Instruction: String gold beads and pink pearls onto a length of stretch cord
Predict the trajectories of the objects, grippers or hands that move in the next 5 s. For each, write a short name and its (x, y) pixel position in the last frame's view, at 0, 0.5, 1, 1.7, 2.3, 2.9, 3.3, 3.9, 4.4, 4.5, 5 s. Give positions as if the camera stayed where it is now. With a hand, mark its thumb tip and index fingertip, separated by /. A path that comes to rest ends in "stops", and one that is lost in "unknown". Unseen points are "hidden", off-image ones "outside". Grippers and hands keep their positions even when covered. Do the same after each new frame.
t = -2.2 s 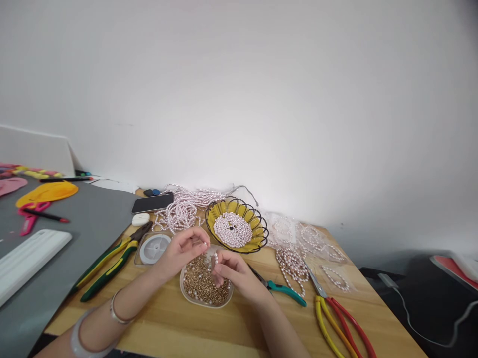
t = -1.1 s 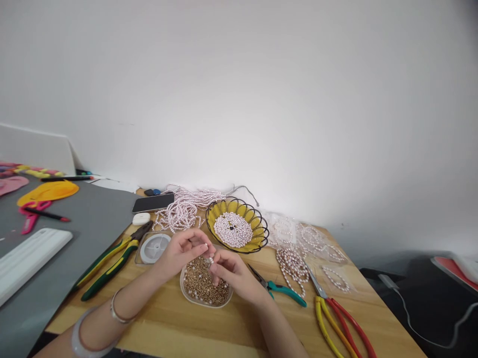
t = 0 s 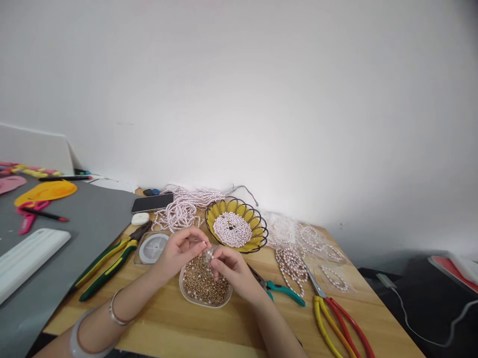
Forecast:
stretch cord strung with pink pearls and gold beads: (211, 256) (211, 254) (212, 254) (215, 252) (214, 254) (210, 256) (211, 255) (211, 254) (211, 253) (212, 253) (223, 246)
left hand: (207, 243)/(207, 244) (207, 243)/(207, 244) (206, 241)/(208, 242) (208, 242)/(207, 244) (206, 241)/(207, 244) (206, 242)/(210, 245) (205, 242)/(209, 240) (207, 241)/(205, 244) (206, 241)/(205, 242) (207, 243)/(206, 243) (208, 252)/(210, 257)
right hand: (209, 261)/(214, 268) (211, 259)/(214, 267) (212, 258)/(215, 266) (212, 257)/(215, 266) (210, 258)/(215, 267) (208, 260)/(214, 269) (209, 259)/(214, 268) (209, 259)/(213, 268) (210, 259)/(214, 267) (210, 259)/(213, 267) (222, 248)/(223, 257)

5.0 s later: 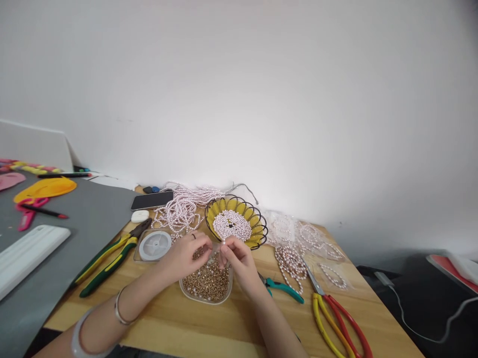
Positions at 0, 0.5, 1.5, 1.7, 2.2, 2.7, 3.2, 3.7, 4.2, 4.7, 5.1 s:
stretch cord strung with pink pearls and gold beads: (223, 244) (224, 243) (216, 258) (215, 259) (217, 264) (216, 264) (218, 266) (220, 264) stops
left hand: (208, 249)/(210, 254) (210, 276)/(217, 271) (206, 241)/(208, 242) (205, 240)/(208, 241) (207, 241)/(205, 241) (207, 242)/(205, 242) (207, 248)/(203, 247) stops
right hand: (222, 245)/(223, 255) (222, 244)/(223, 253) (215, 267)/(217, 271) (214, 268)/(217, 273) (216, 274)/(220, 277) (215, 274)/(220, 277) (218, 276)/(223, 281) (221, 272)/(224, 279) stops

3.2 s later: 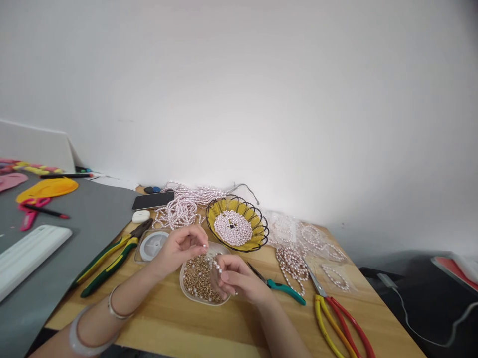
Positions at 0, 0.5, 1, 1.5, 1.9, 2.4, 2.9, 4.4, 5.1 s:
stretch cord strung with pink pearls and gold beads: (218, 266) (221, 264) (222, 263) (222, 262) (222, 263) (222, 267) (221, 266) (218, 268) (232, 265)
left hand: (207, 248)/(204, 247) (207, 248)/(203, 247) (206, 247)/(202, 246) (206, 248)/(202, 246) (205, 247)/(203, 245) (206, 247)/(204, 245) (207, 248)/(205, 246) (208, 248)/(207, 248) (211, 255)/(213, 257)
right hand: (219, 277)/(224, 282) (221, 273)/(225, 280) (222, 272)/(227, 278) (222, 271)/(227, 278) (223, 272)/(227, 279) (222, 278)/(227, 283) (222, 277)/(228, 281) (219, 278)/(226, 281) (232, 271)/(238, 280)

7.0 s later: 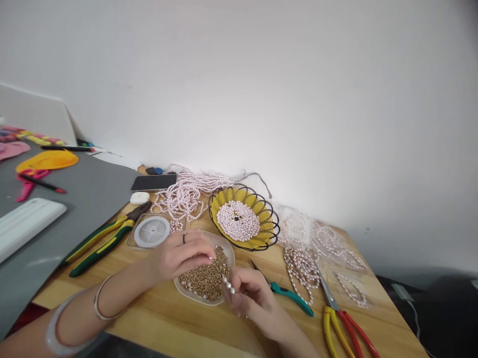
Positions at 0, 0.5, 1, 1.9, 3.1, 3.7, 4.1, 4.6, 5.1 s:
stretch cord strung with pink pearls and gold beads: (229, 286) (230, 285) (229, 286) (227, 279) (233, 244) (226, 238) (229, 236) (227, 236) (225, 237)
left hand: (212, 259)/(213, 261) (212, 260)/(213, 261) (213, 259)/(214, 259) (214, 264)/(217, 265) (208, 240)/(204, 246) (208, 242)/(202, 249) (207, 281)/(217, 271) (210, 275)/(212, 281) (208, 264)/(212, 268)
right hand: (229, 295)/(237, 304) (230, 295)/(238, 304) (228, 293)/(236, 303) (224, 284)/(236, 296) (230, 252)/(229, 263) (226, 238)/(225, 250) (231, 238)/(228, 250) (229, 238)/(227, 251) (227, 240)/(227, 253)

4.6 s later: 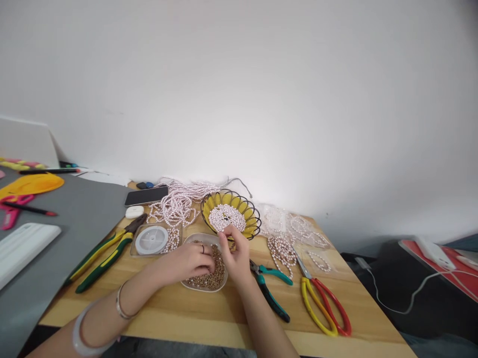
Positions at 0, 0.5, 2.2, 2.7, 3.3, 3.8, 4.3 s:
stretch cord strung with pink pearls and gold beads: (220, 232) (219, 232) (227, 248) stops
left hand: (210, 271)/(212, 275) (207, 261)/(211, 264) unknown
right hand: (222, 233)/(222, 244) (221, 234)/(222, 245) (226, 250)/(225, 260) stops

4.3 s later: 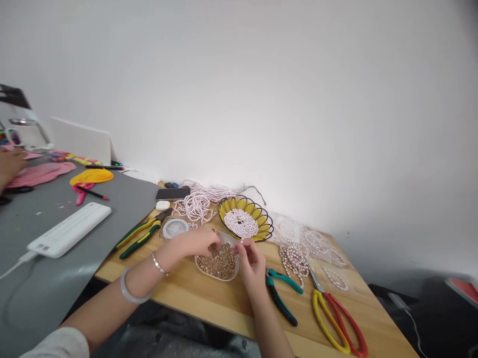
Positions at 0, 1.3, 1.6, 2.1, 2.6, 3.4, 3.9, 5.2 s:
stretch cord strung with pink pearls and gold beads: (241, 242) (242, 240) (241, 240) (241, 240) (239, 239) (241, 240) (239, 240) (230, 252)
left hand: (209, 254)/(218, 256) (216, 260)/(221, 263) (213, 253)/(222, 257) (218, 249)/(222, 253) (219, 249)/(222, 254) (219, 264)/(224, 262) (222, 253)/(223, 259) (228, 235)/(230, 239)
right hand: (239, 243)/(236, 252) (239, 242)/(234, 249) (239, 242)/(235, 250) (240, 242)/(236, 247) (236, 242)/(233, 249) (238, 241)/(236, 249) (237, 242)/(235, 249) (229, 258)/(230, 270)

